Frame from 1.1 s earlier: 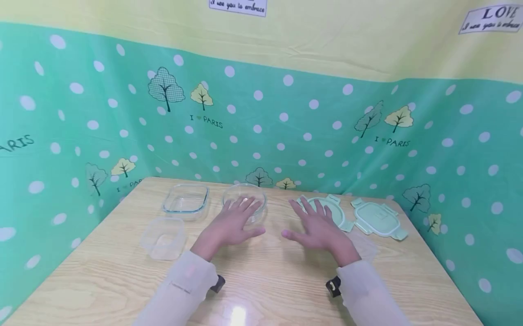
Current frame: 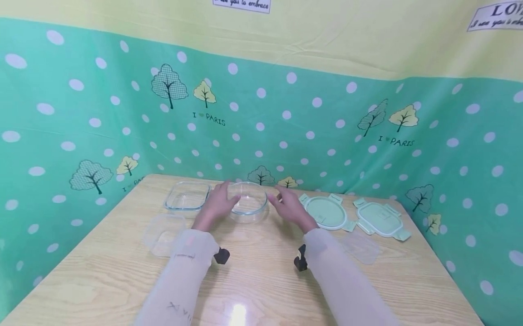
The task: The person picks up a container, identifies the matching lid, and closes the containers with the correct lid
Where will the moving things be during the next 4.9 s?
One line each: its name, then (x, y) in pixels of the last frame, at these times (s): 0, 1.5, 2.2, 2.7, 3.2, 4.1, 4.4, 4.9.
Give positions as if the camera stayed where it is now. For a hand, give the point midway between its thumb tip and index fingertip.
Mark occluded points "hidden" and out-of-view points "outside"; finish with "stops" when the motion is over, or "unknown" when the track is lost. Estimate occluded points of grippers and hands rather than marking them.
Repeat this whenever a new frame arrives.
round clear glass container: (247, 201) (250, 198) (260, 188) (272, 192) (280, 205) (282, 243) (280, 247) (279, 247)
left hand: (229, 187) (226, 189) (235, 178) (247, 182) (253, 195) (256, 233) (254, 238) (253, 238)
right hand: (269, 190) (267, 191) (278, 183) (293, 185) (303, 200) (305, 242) (303, 244) (301, 246)

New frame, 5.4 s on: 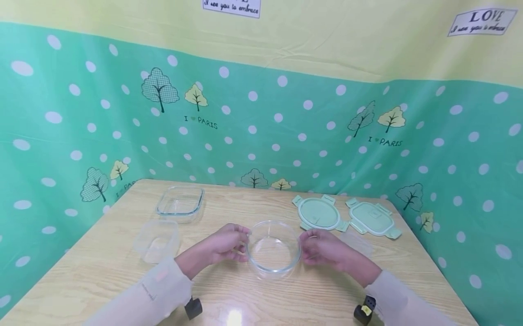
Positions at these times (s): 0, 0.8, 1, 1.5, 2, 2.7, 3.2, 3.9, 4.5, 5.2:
round mint green lid: (319, 213) (319, 213) (319, 213) (319, 213) (318, 214) (316, 212) (315, 207) (308, 205) (294, 199) (275, 195)
left hand: (247, 239) (247, 239) (247, 239) (246, 239) (246, 239) (246, 239) (246, 239) (242, 226) (241, 207) (242, 185)
right hand: (298, 243) (332, 219) (343, 216) (347, 218) (343, 226) (345, 222) (339, 212) (333, 204) (318, 199) (299, 194)

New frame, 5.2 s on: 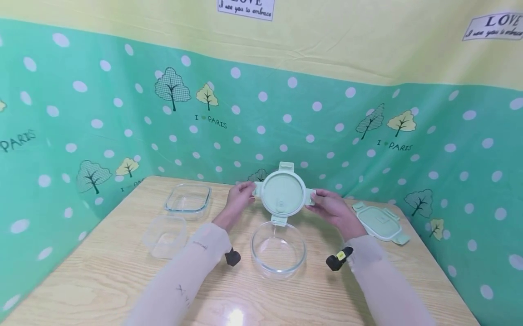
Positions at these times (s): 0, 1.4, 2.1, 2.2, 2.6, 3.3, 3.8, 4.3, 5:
round mint green lid: (284, 194) (280, 193) (279, 198) (279, 200) (281, 208) (281, 220) (278, 233) (277, 242) (277, 243)
left hand: (249, 184) (252, 186) (250, 195) (249, 197) (247, 206) (239, 218) (235, 231) (232, 243) (237, 249)
right hand: (306, 196) (309, 196) (310, 203) (310, 205) (311, 214) (313, 231) (312, 245) (308, 255) (311, 258)

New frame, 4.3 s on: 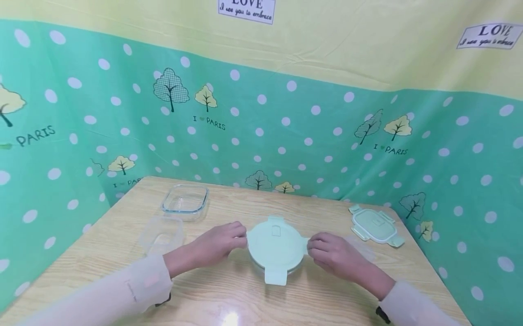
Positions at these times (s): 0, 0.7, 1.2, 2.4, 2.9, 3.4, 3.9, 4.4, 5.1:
left hand: (230, 245) (236, 252) (238, 254) (245, 252) (246, 251) (247, 252) (251, 256) (257, 261) (277, 238)
right hand: (307, 257) (309, 260) (303, 258) (304, 256) (303, 255) (303, 255) (301, 245) (304, 239) (280, 259)

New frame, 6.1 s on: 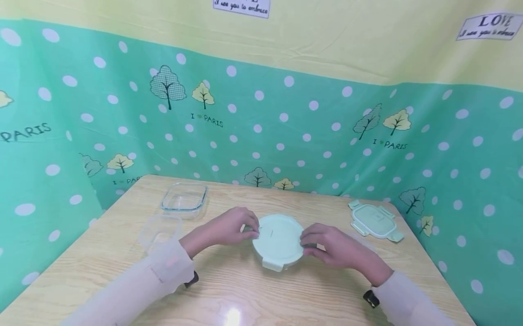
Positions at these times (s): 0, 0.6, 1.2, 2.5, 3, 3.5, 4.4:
left hand: (255, 238) (244, 238) (247, 240) (248, 241) (248, 246) (254, 254) (268, 250)
right hand: (301, 253) (305, 247) (303, 247) (302, 247) (302, 251) (292, 261) (298, 258)

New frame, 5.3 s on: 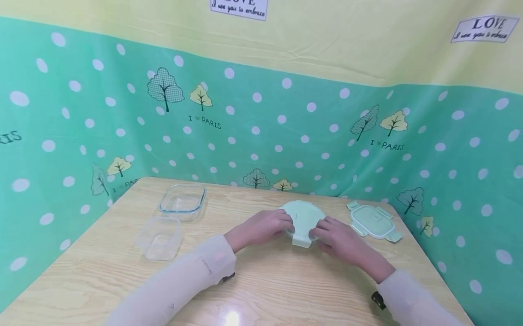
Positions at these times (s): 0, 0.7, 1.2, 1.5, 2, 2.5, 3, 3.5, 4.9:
round clear glass container: (302, 228) (311, 217) (318, 210) (319, 207) stops
round mint green lid: (302, 220) (311, 209) (318, 202) (319, 200) stops
left hand: (286, 234) (297, 223) (306, 215) (308, 213) (310, 210) (310, 209) (310, 209) (306, 209) (239, 204)
right hand: (312, 243) (322, 231) (330, 222) (332, 218) (335, 215) stops

